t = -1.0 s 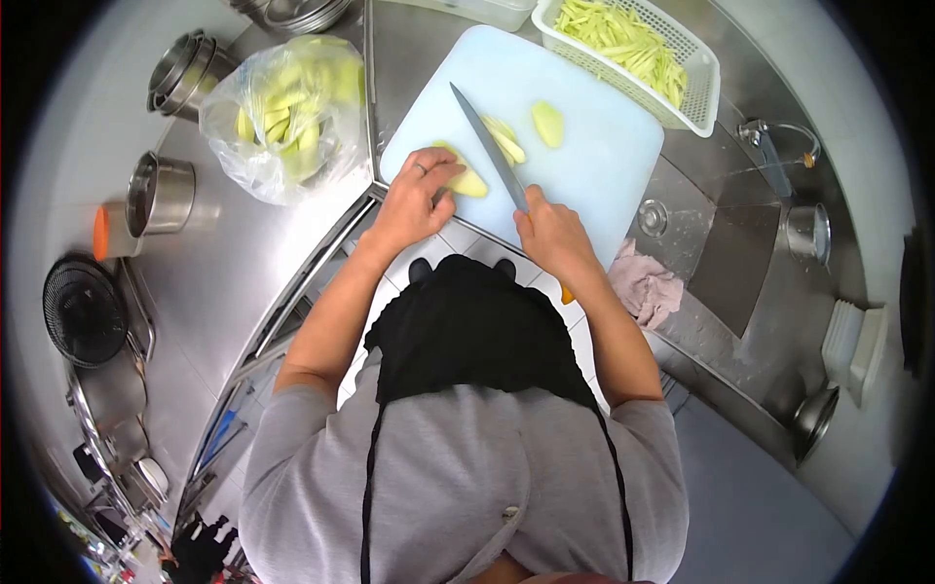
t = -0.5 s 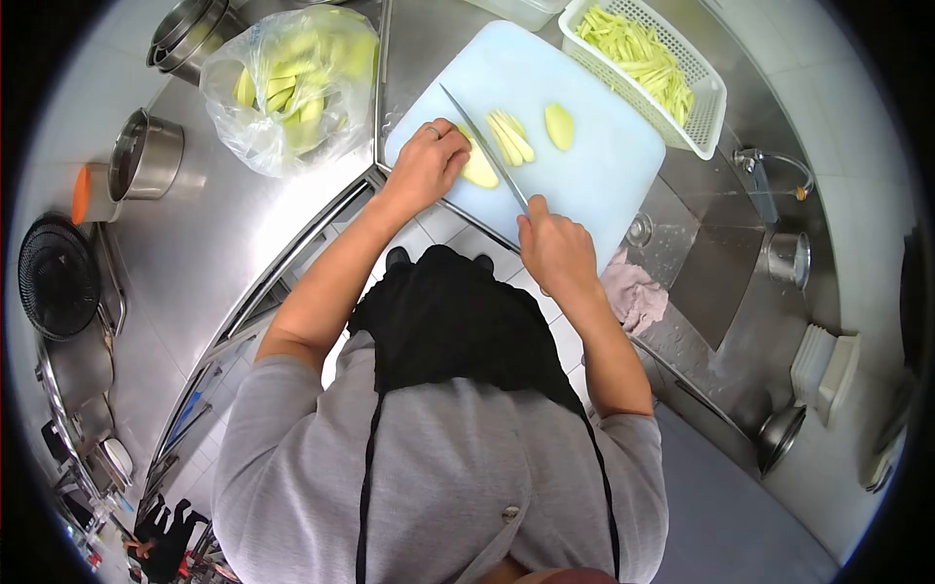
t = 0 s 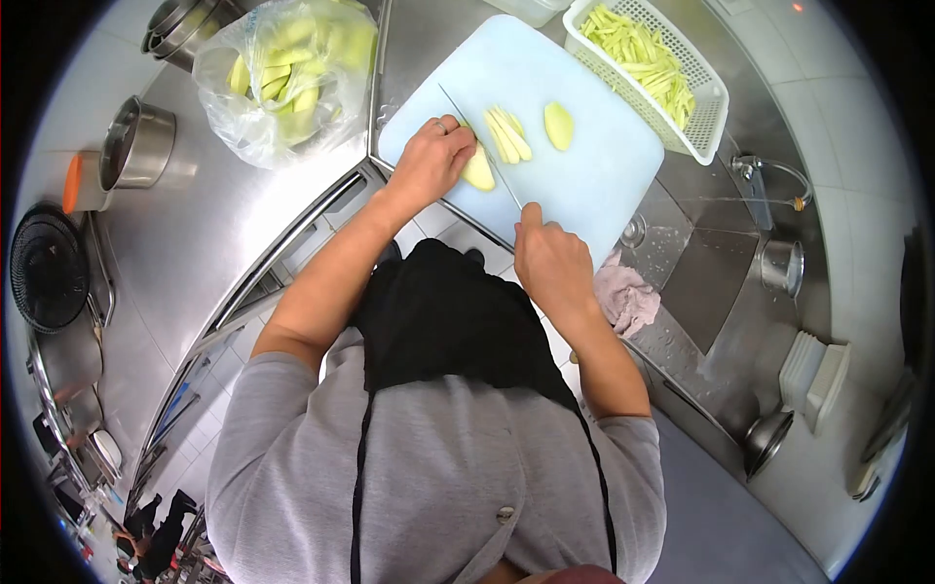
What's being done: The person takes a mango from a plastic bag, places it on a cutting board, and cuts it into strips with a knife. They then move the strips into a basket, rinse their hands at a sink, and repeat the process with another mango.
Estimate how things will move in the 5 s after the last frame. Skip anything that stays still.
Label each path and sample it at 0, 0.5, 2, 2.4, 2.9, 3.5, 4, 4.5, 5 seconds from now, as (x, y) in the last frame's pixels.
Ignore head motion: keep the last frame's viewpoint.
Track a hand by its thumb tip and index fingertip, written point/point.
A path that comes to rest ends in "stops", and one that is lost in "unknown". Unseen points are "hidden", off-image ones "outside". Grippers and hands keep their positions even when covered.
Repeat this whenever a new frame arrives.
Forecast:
kitchen knife with orange handle: (508, 188) (499, 174) (484, 181) (488, 180) (488, 173) (509, 156) (540, 157) (531, 168) (494, 196)
left hand: (470, 150)/(472, 143) (465, 153)/(465, 148) (448, 172)/(453, 169) (449, 173)/(456, 167) (455, 171)/(456, 165) (461, 156)/(465, 148) (484, 161)/(493, 119) (525, 152)/(512, 126) (547, 125)/(571, 118)
right hand: (530, 233)/(533, 232) (523, 221)/(526, 217) (506, 215)/(515, 217) (507, 215)/(520, 217) (509, 208)/(521, 209) (517, 182)/(529, 182) (537, 184)/(552, 185) (543, 194)/(548, 187) (497, 218)/(515, 221)

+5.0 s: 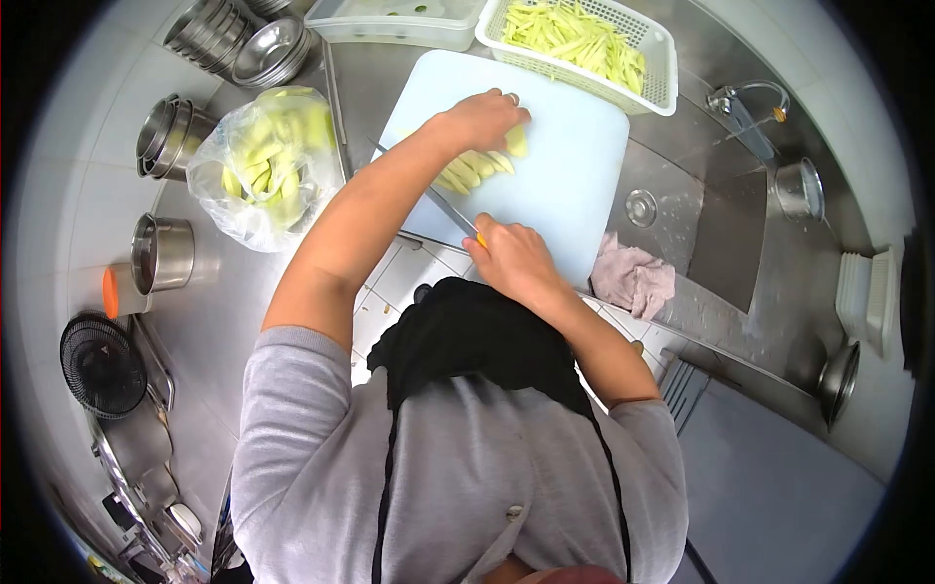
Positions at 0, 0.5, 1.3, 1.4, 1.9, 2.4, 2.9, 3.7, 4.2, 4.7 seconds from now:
kitchen knife with orange handle: (462, 222) (481, 176) (475, 199) (473, 199) (459, 189) (453, 192) (452, 195) (447, 200) (444, 203) (467, 192)
small oval mango slice: (516, 136) (490, 153) (446, 187) (444, 186) (441, 188) (438, 187) (435, 190) (430, 194) hidden hidden
bunch of mango strips: (472, 169) (481, 145) stops
left hand: (498, 138)/(519, 123) (420, 141)/(429, 128) (436, 186)/(435, 179) (436, 186)/(435, 179) (432, 189)/(432, 183) (427, 191)/(427, 188) (420, 193)/(424, 192) (417, 198)/(421, 194) (412, 205)/(419, 198) (434, 195)/(438, 170)
right hand: (470, 241)/(489, 238) (490, 194)/(502, 193) (495, 226)/(509, 223) (492, 227)/(506, 222) (479, 214)/(491, 212) (471, 214)/(483, 215) (478, 221)/(482, 220) (466, 223)/(477, 222) (461, 226)/(474, 223) (494, 209)/(494, 205)

